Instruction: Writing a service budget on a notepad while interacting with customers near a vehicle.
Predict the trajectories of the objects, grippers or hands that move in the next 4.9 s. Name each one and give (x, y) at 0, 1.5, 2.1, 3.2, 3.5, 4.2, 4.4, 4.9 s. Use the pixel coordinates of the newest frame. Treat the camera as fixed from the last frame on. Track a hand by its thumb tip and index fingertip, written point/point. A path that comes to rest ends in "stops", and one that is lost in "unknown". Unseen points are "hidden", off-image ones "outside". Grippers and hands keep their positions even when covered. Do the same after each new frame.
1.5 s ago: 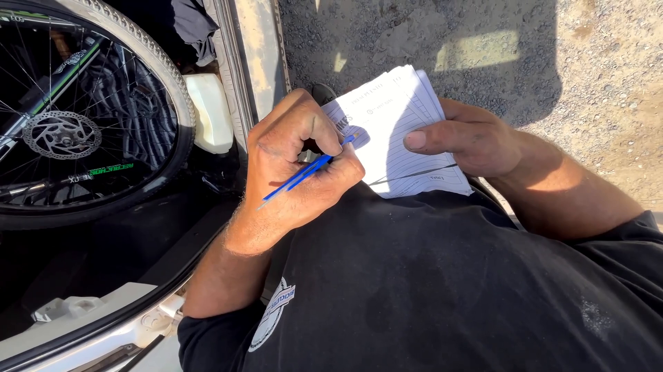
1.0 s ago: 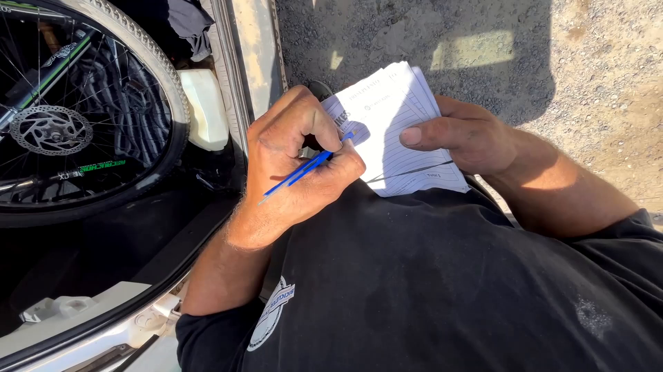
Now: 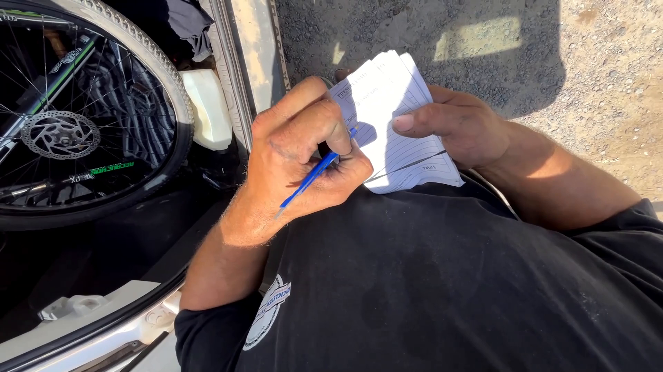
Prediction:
blue ballpoint pen: (317, 170) (313, 142) (314, 134) (321, 154) (310, 155) stops
left hand: (339, 142)/(333, 154) (349, 117)/(331, 130) (342, 113)/(330, 123) (352, 126)/(341, 136) (345, 123)/(331, 137) (348, 124)/(333, 139) (348, 129)/(335, 142) (352, 122)/(333, 135)
right hand: (401, 123)/(380, 136) (398, 116)/(379, 129) (399, 115)/(383, 130) (397, 129)/(389, 142) (398, 131)/(372, 142) stops

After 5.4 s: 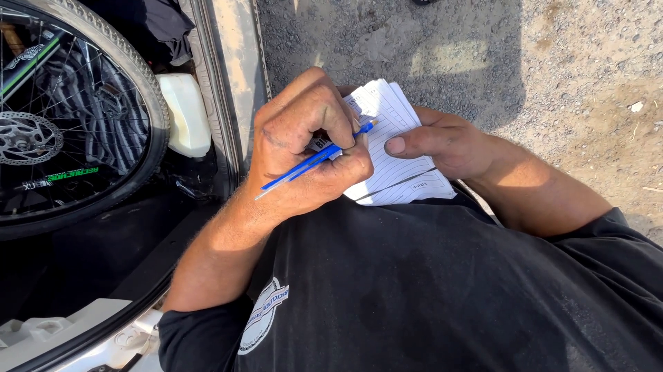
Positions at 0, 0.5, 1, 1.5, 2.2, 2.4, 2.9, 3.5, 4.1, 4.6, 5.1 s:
blue ballpoint pen: (315, 160) (319, 156) (324, 150) (307, 149) (240, 175) (233, 163) (164, 39) hidden hidden (228, 75) (205, 121)
white notepad of budget forms: (392, 145) (391, 142) (395, 141) (414, 123) (390, 82) (384, 76) (343, 56) (345, 77) (348, 72) (321, 36) (349, 29)
left hand: (355, 136)/(340, 149) (354, 128)/(335, 145) (365, 124)/(340, 141) (354, 132)/(315, 141) (274, 147)/(238, 170) (264, 138)/(233, 153) (162, 12)/(175, 5) outside outside (230, 73)/(239, 80) (211, 118)/(222, 119)
right hand: (392, 147)/(366, 147) (391, 145)/(371, 144) (394, 145)/(374, 146) (426, 113)/(396, 86) (412, 96)/(376, 72) (406, 93)/(376, 75) (344, 61)/(350, 49) (340, 122)/(342, 81) (341, 81)/(355, 82) (314, 46)/(328, 42) (358, 39)/(336, 9)

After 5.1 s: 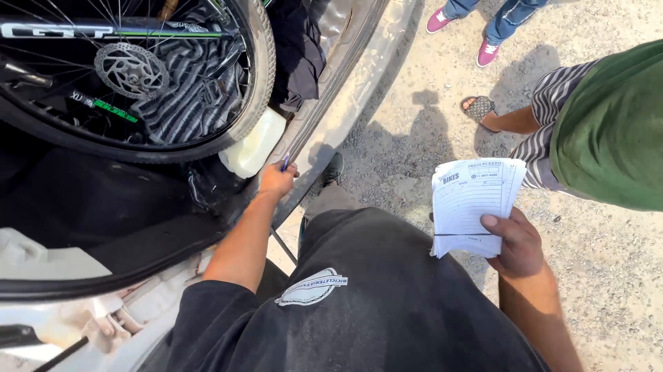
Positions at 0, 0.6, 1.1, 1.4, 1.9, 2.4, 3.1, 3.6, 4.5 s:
blue ballpoint pen: (285, 163) (272, 219) (284, 212) (307, 191) (369, 209) (420, 252) (289, 158) (255, 182) (264, 188)
white notepad of budget forms: (474, 206) (460, 240) (475, 242) (470, 245) (463, 234) (471, 247) (423, 194) (314, 179) (274, 183)
left hand: (293, 165)/(296, 170) (283, 217)/(280, 222) (291, 222)/(289, 217) (319, 184)/(326, 197) (411, 221)/(402, 211) (455, 266)/(458, 232) (307, 149)/(306, 144) (258, 168)/(268, 179) (270, 176)/(270, 180)
right hand: (484, 219)/(468, 187) (478, 258)/(453, 240) (487, 254)/(473, 234) (482, 248)/(469, 237) (475, 241)/(464, 227) (476, 249)/(466, 231) (429, 191)/(425, 181) (318, 171)/(322, 179) (274, 173)/(282, 184)

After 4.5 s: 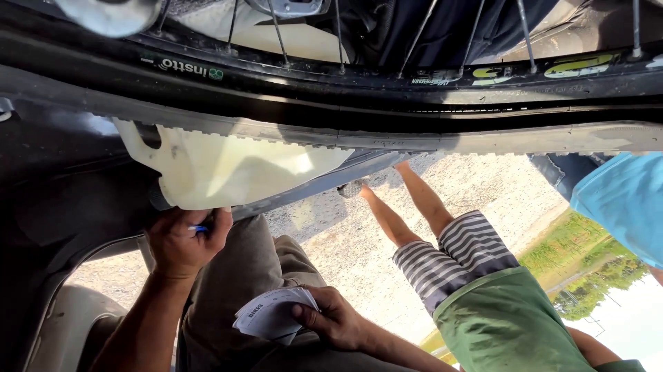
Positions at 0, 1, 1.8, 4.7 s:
blue ballpoint pen: (198, 228) (196, 215) (380, 354) hidden
white notepad of budget forms: (276, 314) (282, 328) outside outside
left hand: (221, 204)/(215, 211) (218, 196)/(213, 209) (410, 349)/(375, 367) unknown
right hand: (295, 309)/(285, 313) (303, 326)/(299, 330) outside outside

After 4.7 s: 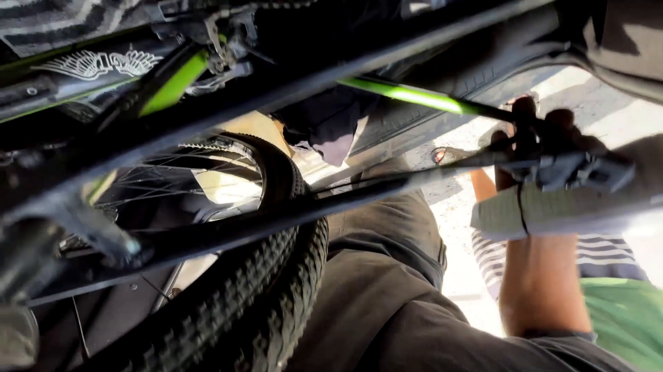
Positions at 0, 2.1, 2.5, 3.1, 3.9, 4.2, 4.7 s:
blue ballpoint pen: hidden hidden hidden (322, 324) outside outside outside
white notepad of budget forms: (554, 212) (450, 293) (417, 368) (423, 357) outside outside outside
right hand: (591, 172)/(563, 133) (457, 299)/(433, 273) outside/(421, 345) (423, 370)/(424, 347) outside outside outside/(383, 368)

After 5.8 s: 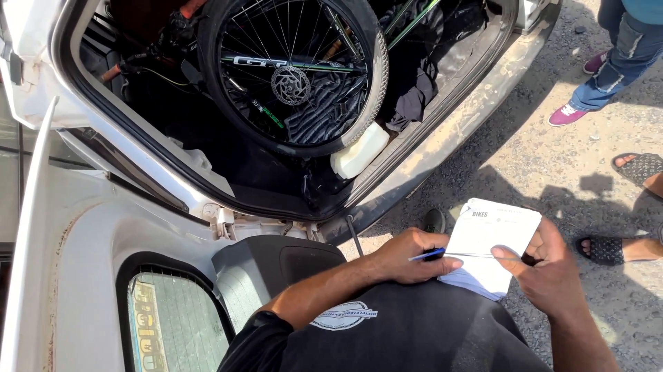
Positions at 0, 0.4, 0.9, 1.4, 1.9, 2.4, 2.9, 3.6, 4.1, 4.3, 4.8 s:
blue ballpoint pen: (428, 254) (436, 257) (449, 245) (417, 175) (396, 141) (389, 147) (404, 199) (459, 262) (443, 238) (423, 211) (400, 169)
white notepad of budget forms: (489, 246) (502, 249) (536, 243) (499, 185) (451, 152) (445, 155) (466, 198) (529, 256) (508, 231) (483, 205) (453, 161)
left hand: (455, 264)/(467, 248) (474, 263)/(450, 259) (481, 251)/(482, 242) (436, 177)/(443, 178) (419, 145)/(418, 154) (414, 148)/(411, 157) (443, 201)/(425, 209) (510, 270)/(485, 270) (489, 245)/(471, 246) (465, 216)/(442, 220) (424, 173)/(420, 176)
right hand: (496, 252)/(511, 218) (505, 261)/(497, 245) (536, 245)/(535, 241) (492, 183)/(500, 179) (449, 161)/(459, 153) (453, 163)/(458, 152) (488, 200)/(475, 195) (553, 254)/(532, 251) (525, 231)/(512, 226) (500, 207)/(492, 201) (462, 154)/(462, 156)

